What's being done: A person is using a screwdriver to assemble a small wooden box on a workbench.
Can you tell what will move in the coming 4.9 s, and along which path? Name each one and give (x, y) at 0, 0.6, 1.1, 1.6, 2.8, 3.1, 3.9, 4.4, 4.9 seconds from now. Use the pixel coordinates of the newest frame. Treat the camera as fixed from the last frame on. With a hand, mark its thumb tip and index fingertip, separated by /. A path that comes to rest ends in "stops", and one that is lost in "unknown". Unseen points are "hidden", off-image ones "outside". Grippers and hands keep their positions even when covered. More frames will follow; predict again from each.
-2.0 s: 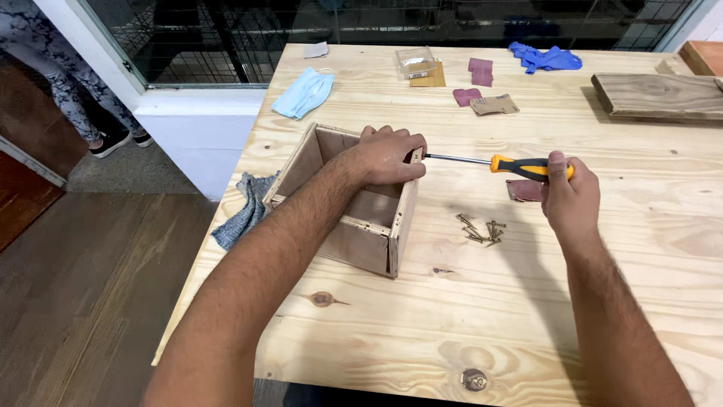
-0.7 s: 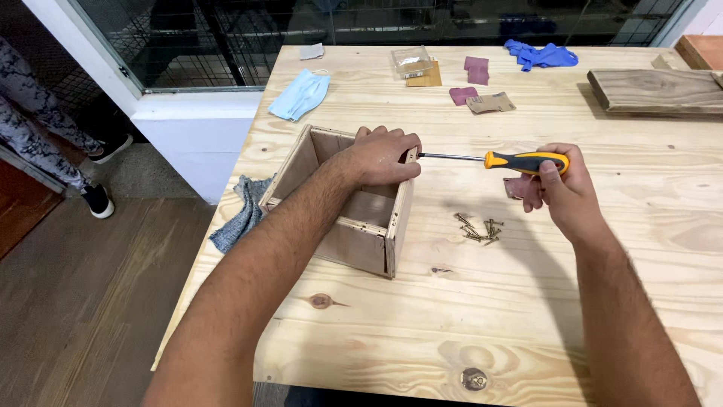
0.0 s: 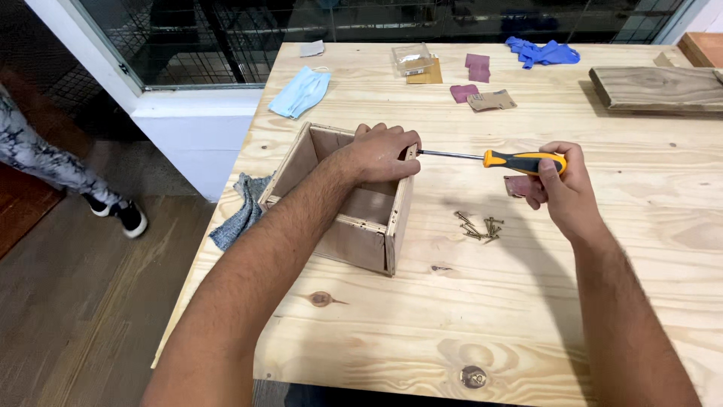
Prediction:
small plywood box: (340, 200) (340, 201) (340, 201) (340, 200) (341, 201) (338, 193) (342, 180) (398, 172) (400, 172)
orange and black screwdriver: (494, 159) (493, 161) (491, 162) (489, 160) (514, 154) (476, 175) (466, 183) stops
left hand: (412, 166)/(414, 157) (412, 167)/(414, 157) (412, 166)/(415, 156) (412, 167)/(413, 154) (421, 164)/(416, 143) (407, 258)/(377, 205) (404, 217)/(368, 204) (382, 190)/(356, 178) (380, 187)/(359, 154)
right hand: (545, 156)/(545, 160) (543, 156)/(545, 174) (544, 146)/(546, 173) (540, 154)/(546, 169) (552, 161)/(559, 165) (488, 196)/(505, 185) (401, 256)/(418, 205) (434, 201)/(443, 159) (441, 193)/(441, 160)

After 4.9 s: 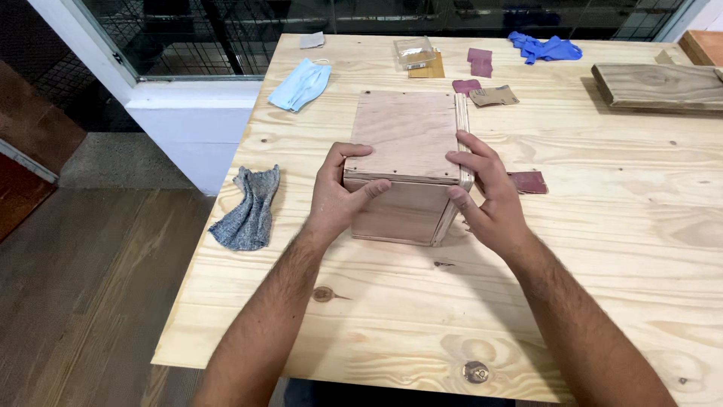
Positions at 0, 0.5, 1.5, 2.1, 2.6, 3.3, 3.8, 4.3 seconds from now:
orange and black screwdriver: (481, 179) (481, 179) (481, 179) (481, 179) (481, 179) (481, 179) (481, 179) (501, 147)
left hand: (386, 183)/(364, 148) (392, 187)/(367, 151) (438, 182)/(438, 170) stops
right hand: (449, 188)/(449, 155) (449, 189)/(451, 158) (493, 175)/(486, 156) (462, 209)/(469, 210) (470, 197)/(475, 197) (450, 176)/(449, 169) (495, 153)/(499, 152) (517, 139)/(539, 116)

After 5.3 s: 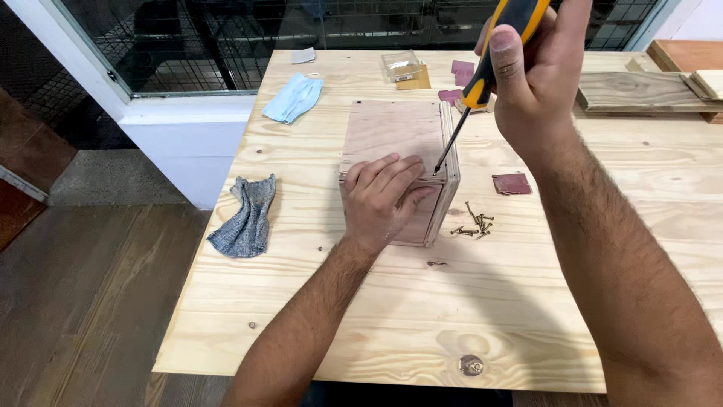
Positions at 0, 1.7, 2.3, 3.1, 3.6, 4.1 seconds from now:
small plywood box: (399, 171) (400, 153) stops
orange and black screwdriver: (479, 88) (462, 65) (466, 65) (475, 70) (476, 68) (478, 65)
brass screw: (436, 172) (436, 148) stops
left hand: (433, 182)/(421, 171) (430, 161)/(420, 151) stops
right hand: (501, 26)/outside outside/(473, 2) outside/(504, 23) outside/(502, 12) unknown

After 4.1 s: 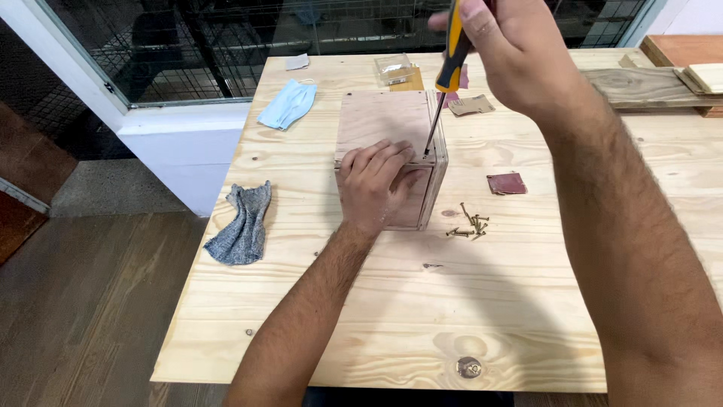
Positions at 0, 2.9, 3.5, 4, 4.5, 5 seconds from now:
orange and black screwdriver: (448, 77) (454, 60) (452, 66) (444, 64) (442, 65) (440, 86)
left hand: (419, 165)/(411, 156) (487, 58)/(466, 78) (488, 68)/(452, 84) (479, 63)/(457, 86) (478, 72)/(446, 80) (407, 180)/(395, 127)
right hand: (462, 2)/(454, 10) outside/(482, 32) (467, 11)/(436, 25) (463, 10)/(424, 20) (463, 12)/(426, 20) (455, 24)/(427, 31)

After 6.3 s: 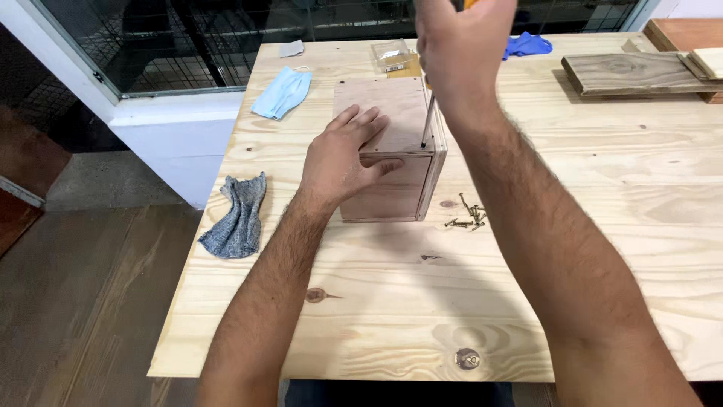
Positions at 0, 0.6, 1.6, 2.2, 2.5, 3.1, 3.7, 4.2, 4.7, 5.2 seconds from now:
orange and black screwdriver: (435, 85) (436, 69) hidden (478, 153) (466, 164) (466, 164) hidden hidden hidden (470, 168)
brass screw: hidden hidden hidden hidden hidden (455, 127) (383, 149) (382, 149) (378, 146) (385, 146)
left hand: (400, 165)/(385, 122) (401, 166)/(388, 121) (400, 168)/(386, 121) (362, 158)/(328, 120) (359, 160)/(332, 127) (369, 162)/(342, 134) (368, 166)/(345, 140) (369, 164)/(344, 138) (389, 165)/(374, 145) (389, 148)/(382, 150)

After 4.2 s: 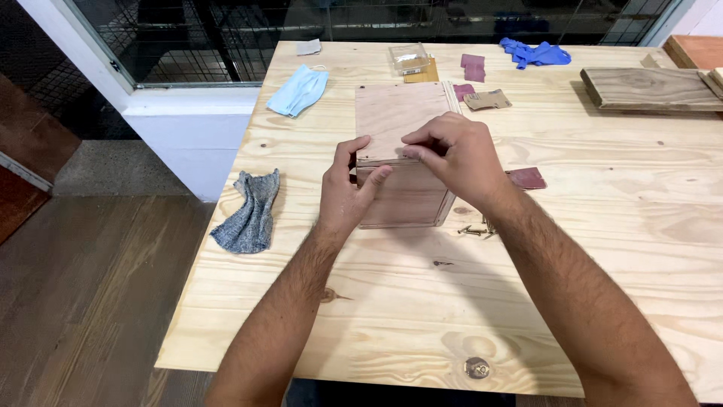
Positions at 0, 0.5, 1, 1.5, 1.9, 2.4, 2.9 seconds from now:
orange and black screwdriver: hidden hidden (486, 175) (547, 84) (461, 56) (442, 62) (423, 64)
left hand: (389, 167)/(366, 139) (410, 168)/(396, 148) (412, 152)/(403, 153) stops
right hand: (406, 150)/(404, 141) (395, 156)/(401, 145) (490, 191)/(499, 175) (585, 49)/(602, 35) outside/(468, 22) outside/(451, 34) outside/(457, 21)

